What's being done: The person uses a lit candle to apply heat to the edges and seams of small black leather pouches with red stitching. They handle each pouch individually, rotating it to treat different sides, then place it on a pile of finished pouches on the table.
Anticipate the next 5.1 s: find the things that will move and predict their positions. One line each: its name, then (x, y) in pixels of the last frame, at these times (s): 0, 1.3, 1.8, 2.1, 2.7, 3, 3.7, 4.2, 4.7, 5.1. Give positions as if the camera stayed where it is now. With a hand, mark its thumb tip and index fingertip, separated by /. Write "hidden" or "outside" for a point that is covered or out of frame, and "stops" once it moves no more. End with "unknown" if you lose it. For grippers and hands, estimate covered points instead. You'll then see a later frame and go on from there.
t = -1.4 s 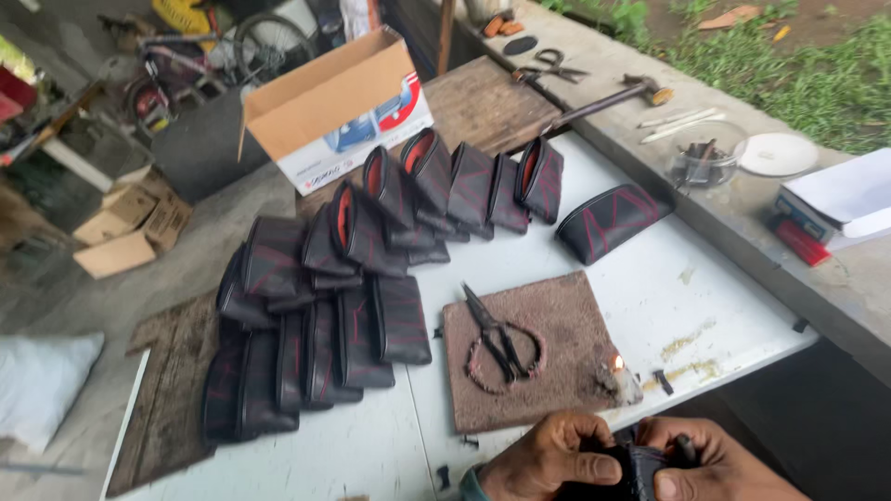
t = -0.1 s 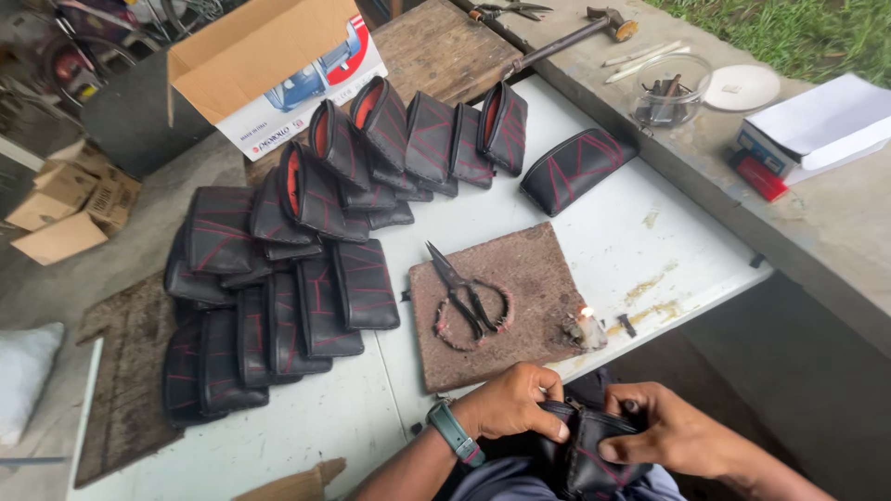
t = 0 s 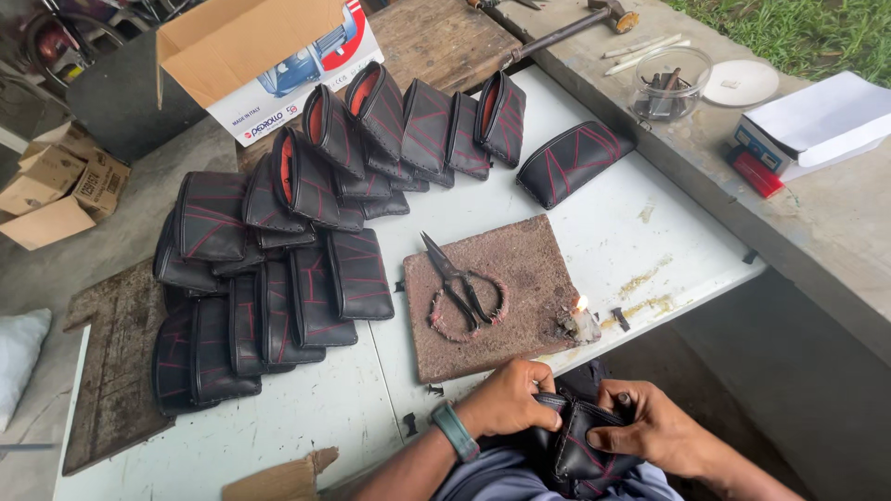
black leather pouch with red stitching: (582, 443) (585, 430) (583, 455) (596, 432) (604, 433) (607, 431) (593, 362) (580, 344) (589, 348) (586, 357)
left hand: (556, 425)/(545, 410) (562, 408)/(554, 399) (560, 436)/(556, 415) (572, 449)/(559, 410) (584, 454)/(588, 449) (581, 442)/(586, 431) (558, 357)/(556, 348) (551, 342)/(544, 330) (562, 342)/(557, 331) (554, 353)/(550, 345)
right hand: (589, 437)/(616, 423) (593, 415)/(614, 414) (596, 452)/(623, 451) (611, 405)/(648, 423) (632, 457)/(622, 418) (688, 369)/(645, 347) (606, 345)/(627, 346) (592, 327)/(610, 327) (596, 326)/(614, 321) (600, 340)/(623, 331)

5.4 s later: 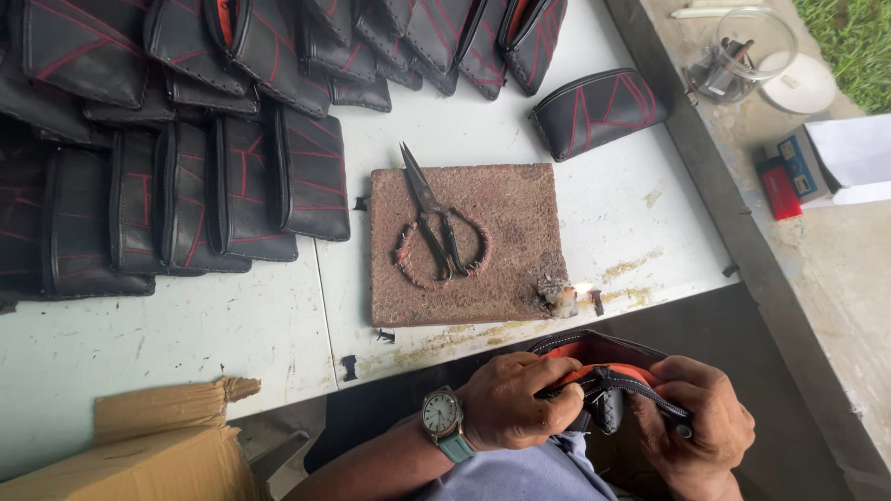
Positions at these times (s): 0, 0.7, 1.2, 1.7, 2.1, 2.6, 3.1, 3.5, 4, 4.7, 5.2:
black leather pouch with red stitching: (601, 381) (599, 332) (606, 398) (611, 455) (618, 437) (621, 443) (633, 427) (636, 393) (628, 372) (630, 374) (621, 351)
left hand: (573, 404)/(578, 397) (568, 317)/(568, 297) (575, 389)/(572, 348) (576, 457)/(594, 435) (611, 422)/(593, 422) (614, 384)/(606, 371) (613, 378)/(601, 360) (603, 340)/(595, 347) (593, 329)/(583, 334) (605, 363)/(591, 347) (602, 334)/(577, 327)
right hand: (628, 379)/(661, 386) (609, 311)/(640, 309) (677, 366)/(651, 382) (673, 403)/(646, 418) (695, 440)/(665, 344) (641, 409)/(636, 382) (642, 365)/(638, 338) (636, 329)/(634, 310) (626, 315)/(625, 294) (631, 358)/(632, 338) (624, 330)/(629, 312)

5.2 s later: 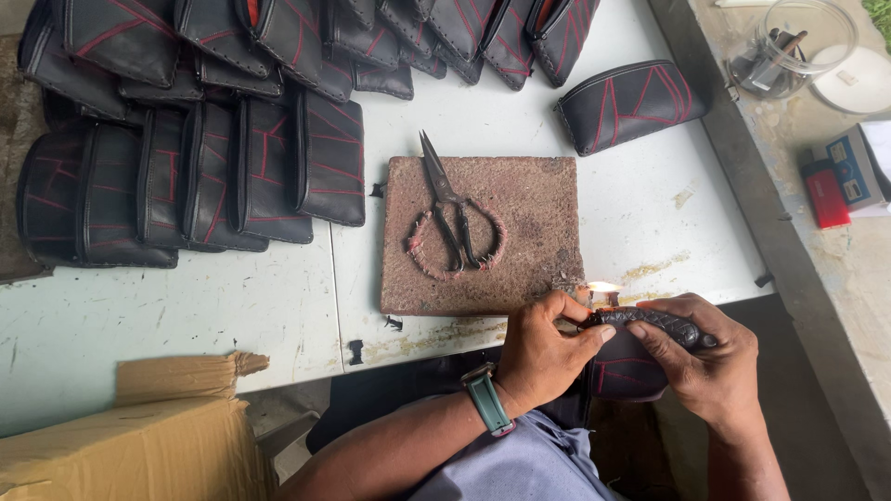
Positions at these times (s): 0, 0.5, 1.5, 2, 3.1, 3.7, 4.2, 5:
black leather pouch with red stitching: (632, 351) (626, 337) (641, 393) (653, 371) (647, 401) (617, 415) (589, 446) (583, 445)
left hand: (612, 332)/(586, 322) (605, 314)/(582, 306) (618, 361)/(610, 318) (520, 323)/(536, 309) (597, 426)/(584, 305) (587, 398)/(559, 371) (592, 441)/(567, 409) (571, 438)/(552, 401)
right hand: (637, 328)/(645, 310) (631, 310)/(639, 297) (704, 368)/(661, 334) (710, 405)/(708, 357) (695, 396)/(683, 362) (670, 414)/(661, 387) (614, 429)/(602, 402) (623, 440)/(633, 402)

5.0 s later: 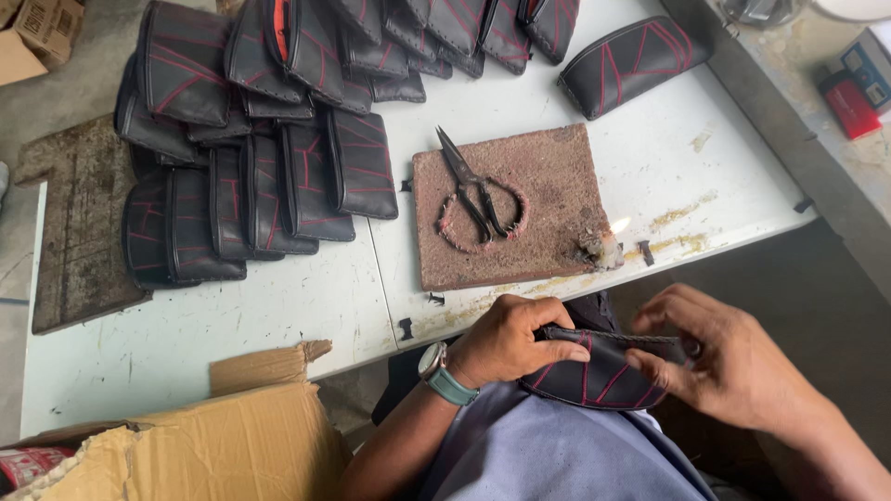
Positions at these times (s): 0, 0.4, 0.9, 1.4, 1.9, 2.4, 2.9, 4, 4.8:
black leather pouch with red stitching: (599, 370) (605, 377) (597, 368) (585, 370) (636, 339) (634, 277) (637, 270) (608, 305) (557, 309)
left hand: (584, 361)/(565, 335) (575, 347)/(578, 315) (580, 348)/(567, 322) (581, 350)/(572, 325) (603, 305)/(581, 294) (595, 251)/(575, 255) (593, 243)/(574, 248) (545, 296)/(527, 287) (450, 300)/(474, 255)
right hand: (634, 360)/(642, 329) (605, 358)/(617, 326) (619, 346)/(616, 317) (601, 348)/(603, 329) (641, 319)/(656, 294) (633, 250)/(647, 233) (626, 241)/(644, 225) (665, 281)/(668, 257) (653, 365)/(651, 342)

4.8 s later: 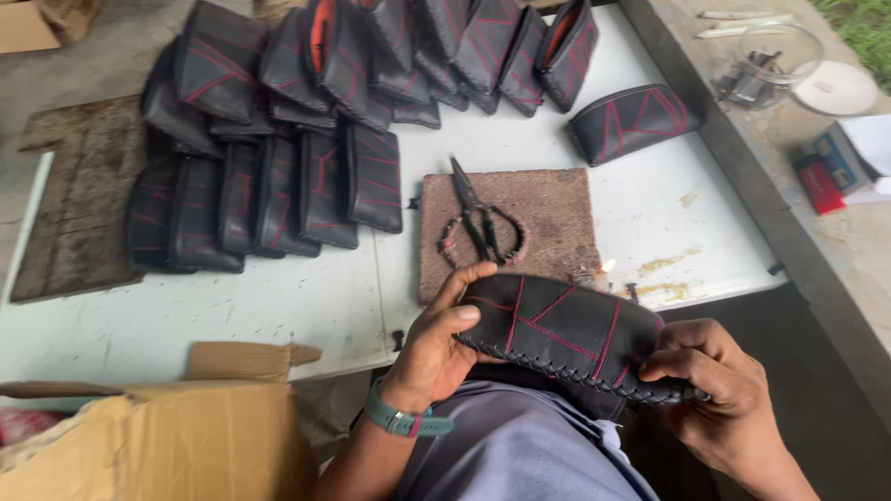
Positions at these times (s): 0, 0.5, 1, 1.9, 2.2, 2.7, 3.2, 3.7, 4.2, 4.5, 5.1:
black leather pouch with red stitching: (564, 334) (535, 331) (533, 339) (551, 340) (573, 370) (611, 388) (594, 408) (600, 404) (608, 397) (589, 395) (606, 367)
left hand: (466, 315)/(489, 276) (453, 331)/(457, 257) (424, 281)/(484, 261) (494, 369)/(503, 287) (526, 430)/(530, 336) (548, 445)/(568, 358) (548, 403)/(558, 338) (600, 366)/(594, 375) (617, 378)/(605, 377) (603, 369)/(581, 355) (596, 332)/(583, 320)
right hand: (647, 396)/(648, 373) (585, 417)/(633, 294) (572, 405)/(611, 316) (585, 381)/(656, 324) (593, 373)/(637, 311) (594, 389)/(650, 298) (648, 457)/(644, 428) (631, 371)/(631, 376) (647, 390)/(635, 379) (602, 387)/(614, 380) (634, 361)/(657, 366)

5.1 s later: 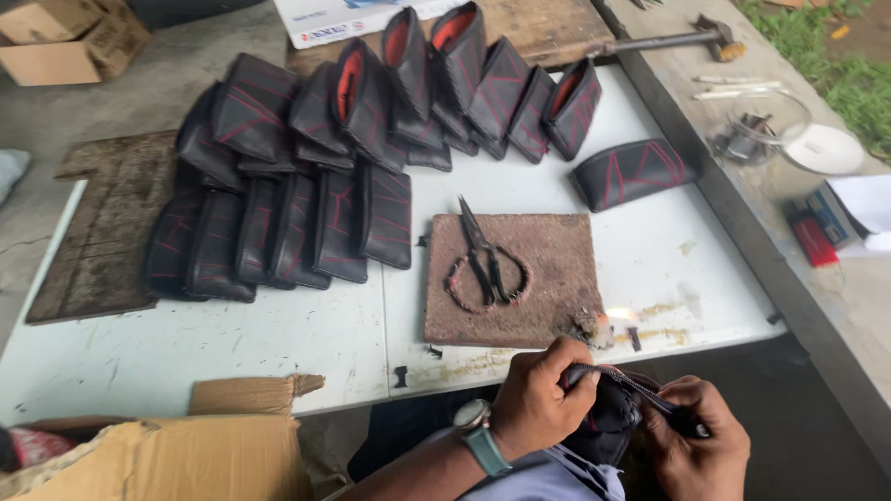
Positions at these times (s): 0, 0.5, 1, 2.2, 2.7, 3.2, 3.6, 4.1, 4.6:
black leather pouch with red stitching: (613, 415) (611, 397) (591, 388) (592, 383) (583, 387) (595, 382) (589, 384) (594, 399) (621, 410)
left hand: (603, 378)/(591, 366) (602, 432)/(608, 439) (602, 430)/(600, 437) (602, 433)/(594, 436) (598, 437)/(596, 446) (594, 431)/(594, 438) (585, 428)/(580, 436) (603, 426)/(593, 433) (603, 423)/(615, 427)
right hand: (641, 410)/(664, 417) (680, 427)/(668, 392) (626, 448)/(603, 404) (635, 433)/(609, 390) (626, 446)/(615, 410) (655, 429)/(631, 393) (641, 426)/(624, 413) (622, 429)/(622, 428) (666, 441)/(636, 381)

